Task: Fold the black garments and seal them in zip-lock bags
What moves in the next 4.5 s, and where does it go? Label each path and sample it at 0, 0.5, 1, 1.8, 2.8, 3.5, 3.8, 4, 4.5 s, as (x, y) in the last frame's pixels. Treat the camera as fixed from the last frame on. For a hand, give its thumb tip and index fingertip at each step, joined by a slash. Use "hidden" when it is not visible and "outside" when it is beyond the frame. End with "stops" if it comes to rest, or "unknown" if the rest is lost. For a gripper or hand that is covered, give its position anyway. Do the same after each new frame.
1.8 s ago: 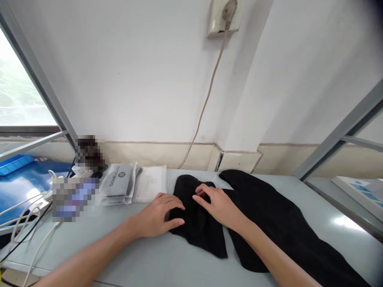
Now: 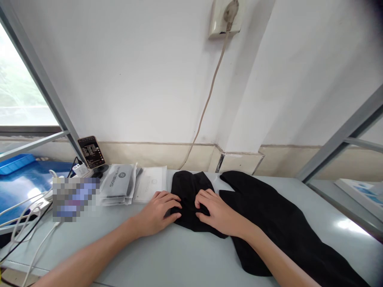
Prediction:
small black garment: (193, 203) (193, 202) (192, 203) (192, 201) (188, 191) (189, 211) (189, 209) (189, 209) (191, 204)
left hand: (180, 214)/(183, 211) (179, 215)/(183, 211) (180, 218)/(183, 212) (178, 210)/(181, 211) (167, 198)/(179, 195) (174, 194)/(175, 193) (173, 192)/(172, 193) (172, 189)/(171, 192) (174, 195)/(172, 185)
right hand: (200, 213)/(201, 212) (199, 212)/(201, 212) (198, 211)/(200, 212) (200, 231)/(193, 210) (202, 199)/(195, 195) (198, 200)/(201, 205) (202, 188)/(198, 193) (200, 193)/(199, 190) (204, 188)/(204, 188)

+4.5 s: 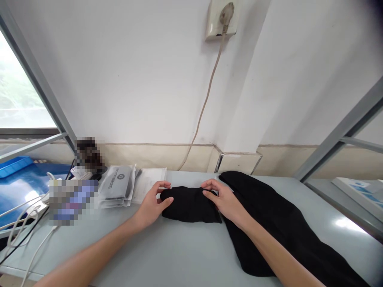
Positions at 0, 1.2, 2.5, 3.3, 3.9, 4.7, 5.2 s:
small black garment: (190, 205) (191, 201) (185, 198) stops
left hand: (173, 197)/(170, 187) (178, 211)/(183, 202) (181, 223)/(186, 200) (177, 212)/(184, 203) stops
right hand: (202, 189)/(203, 188) (205, 188)/(201, 186) (197, 202)/(196, 206) (196, 201)/(200, 208) (201, 209)/(192, 203) (201, 210)/(192, 207) (200, 209)/(194, 207)

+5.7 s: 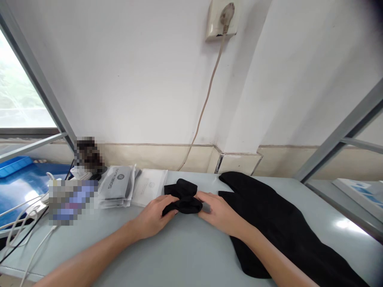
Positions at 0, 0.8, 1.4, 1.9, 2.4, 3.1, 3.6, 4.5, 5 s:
small black garment: (183, 198) (183, 198) (184, 200) (185, 204) (190, 215) (193, 237) (198, 243) (188, 204) (189, 203)
left hand: (176, 210)/(182, 204) (177, 210)/(182, 206) (182, 229)/(181, 199) (180, 220)/(181, 206) (172, 192)/(173, 187) (179, 207)/(180, 193) (185, 222)/(179, 214) (170, 191)/(168, 191) (175, 194)/(170, 190)
right hand: (202, 210)/(195, 208) (201, 210)/(195, 208) (199, 197)/(199, 200) (196, 197)/(196, 203) (197, 191)/(194, 189) (194, 206)/(191, 204) (191, 205)/(190, 207) (200, 185)/(197, 186) (200, 185)/(199, 181)

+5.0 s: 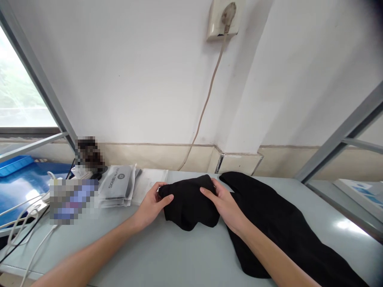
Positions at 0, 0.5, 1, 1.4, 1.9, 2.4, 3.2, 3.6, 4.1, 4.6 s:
small black garment: (189, 203) (191, 205) (190, 223) (183, 217) (183, 206) (181, 207) (199, 214) (201, 211) (203, 217) (197, 226)
frosted zip-lock bag: (150, 183) (150, 183) (150, 183) (150, 183) (150, 183) (150, 183) (150, 183) (150, 183) (155, 187) (170, 187)
left hand: (175, 194)/(171, 189) (176, 198)/(168, 198) (181, 212)/(184, 215) (179, 205)/(182, 205) (174, 197)/(179, 185) (172, 196)/(176, 182) (170, 196)/(172, 199) (163, 198)/(162, 186) (162, 193)/(166, 191) (165, 190)/(166, 191)
right hand: (200, 185)/(200, 181) (199, 187)/(200, 184) (193, 196)/(193, 193) (192, 199)/(197, 176) (198, 193)/(191, 189) (200, 208)/(188, 208) (198, 190)/(195, 190) (200, 188)/(197, 187) (200, 192)/(196, 193) (195, 195)/(192, 191)

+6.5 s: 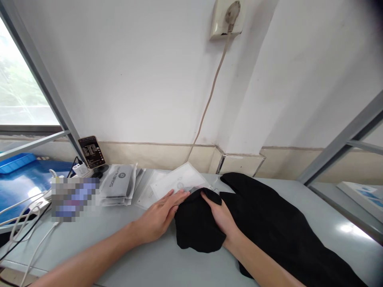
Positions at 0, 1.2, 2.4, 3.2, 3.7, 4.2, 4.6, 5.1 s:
small black garment: (198, 222) (192, 227) (194, 229) (187, 220) (183, 227) (184, 225) (189, 229) (190, 226)
left hand: (177, 208)/(189, 193) (177, 212)/(184, 191) (174, 212)/(190, 206) (168, 204)/(180, 197) (168, 207)/(185, 194) (172, 208)/(188, 198) (178, 212)/(184, 189) (169, 214)/(186, 192)
right hand: (199, 190)/(197, 188) (192, 198)/(191, 189) (191, 196)/(189, 195) (190, 200)/(185, 192) (183, 213)/(181, 191) (183, 210)/(182, 187) (188, 205)/(183, 190) (189, 204)/(184, 191)

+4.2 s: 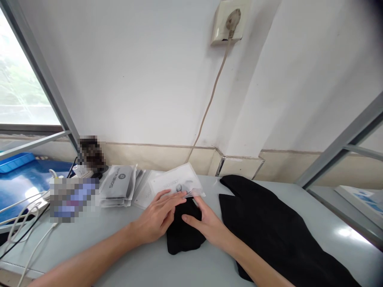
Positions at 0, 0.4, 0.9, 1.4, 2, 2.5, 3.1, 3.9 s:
small black garment: (184, 227) (189, 231) (189, 228) (193, 229) (181, 214) (184, 220) (182, 206) (187, 227)
frosted zip-lock bag: (177, 184) (178, 186) (180, 183) (179, 186) (177, 184) (183, 184) (178, 183) (181, 200)
left hand: (172, 210)/(188, 199) (178, 214)/(184, 191) (169, 216)/(186, 193) (173, 215)/(185, 194) (163, 198)/(175, 187) (166, 201)/(178, 189) (165, 205)/(176, 184) (170, 198)/(165, 181)
right hand: (183, 212)/(182, 188) (188, 207)/(183, 192) (189, 205)/(184, 192) (190, 205)/(184, 195) (191, 202)/(184, 189) (188, 207)/(180, 208) (190, 204)/(184, 194) (190, 220)/(186, 221)

